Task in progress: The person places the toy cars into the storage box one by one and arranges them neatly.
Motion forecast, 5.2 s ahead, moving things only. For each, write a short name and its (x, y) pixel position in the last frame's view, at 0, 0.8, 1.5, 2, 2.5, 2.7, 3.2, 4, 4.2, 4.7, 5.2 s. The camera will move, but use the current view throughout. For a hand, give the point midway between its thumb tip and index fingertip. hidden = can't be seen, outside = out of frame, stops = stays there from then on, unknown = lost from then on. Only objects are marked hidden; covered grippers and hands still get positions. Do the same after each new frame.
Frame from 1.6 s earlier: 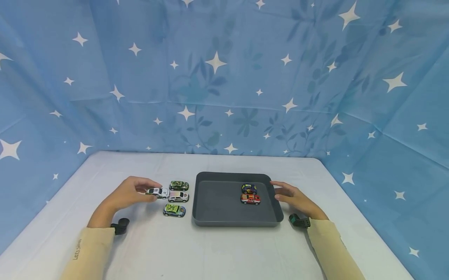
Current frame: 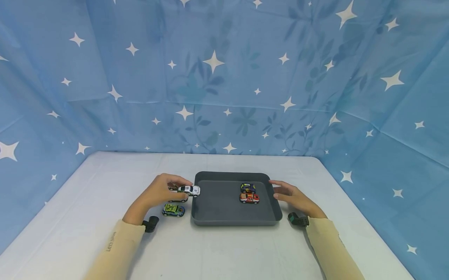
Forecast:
white and dark green toy police car: (189, 191) (205, 192) (221, 198) (232, 199) (240, 202) (244, 202) (248, 206) stops
left hand: (192, 193) (210, 194) (225, 200) (237, 201) (246, 204) (250, 205) (254, 207) (255, 209) (254, 210) (255, 207) (250, 200)

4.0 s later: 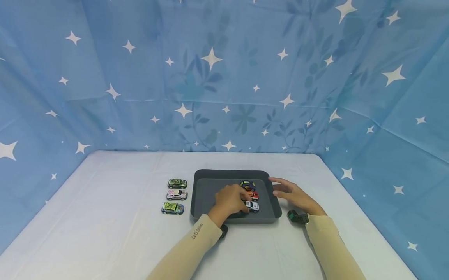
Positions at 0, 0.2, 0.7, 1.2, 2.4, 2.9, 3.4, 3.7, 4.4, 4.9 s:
left hand: (254, 207) (254, 208) (254, 205) (249, 198) (200, 168) (182, 167) (172, 172) (173, 176) (175, 183) (176, 183)

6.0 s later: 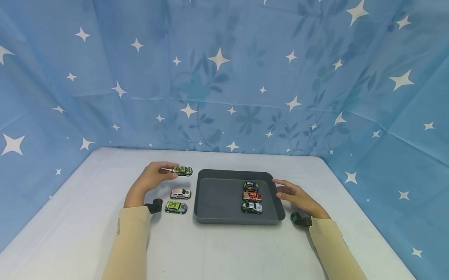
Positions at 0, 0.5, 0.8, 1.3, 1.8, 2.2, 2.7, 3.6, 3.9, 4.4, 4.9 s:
green camouflage toy car: (182, 170) (187, 168) (189, 168) (195, 167) (206, 170) (213, 173) (222, 171) (229, 175) (228, 179) (225, 183) (224, 183)
left hand: (180, 171) (185, 168) (187, 168) (193, 167) (204, 170) (212, 173) (221, 171) (228, 176) (228, 179) (225, 184) (223, 184)

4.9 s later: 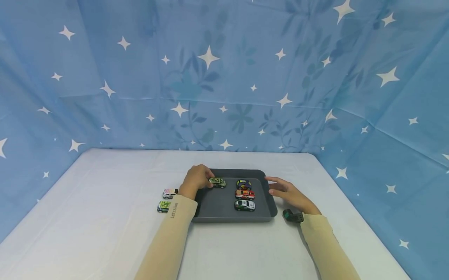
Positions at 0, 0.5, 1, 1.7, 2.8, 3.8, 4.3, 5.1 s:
left hand: (216, 183) (217, 182) (218, 179) (217, 176) (187, 174) (174, 187) (174, 191) (174, 195)

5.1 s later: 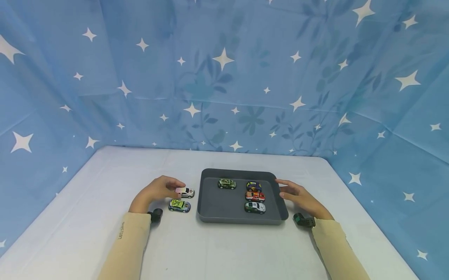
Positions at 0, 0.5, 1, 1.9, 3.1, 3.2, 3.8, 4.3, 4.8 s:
white and pink toy car: (184, 192) (184, 192) (184, 192) (184, 186) (193, 181) (195, 181) (205, 186) (211, 188) (220, 184)
left hand: (185, 194) (185, 194) (185, 193) (185, 187) (194, 180) (195, 181) (205, 185) (210, 188) (219, 184)

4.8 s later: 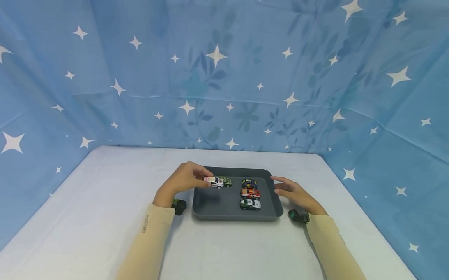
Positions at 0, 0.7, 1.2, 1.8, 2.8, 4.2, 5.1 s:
white and pink toy car: (213, 182) (225, 180) (224, 183) (222, 189) stops
left hand: (214, 182) (225, 181) (225, 184) (222, 190) (223, 189) (215, 182) (202, 183)

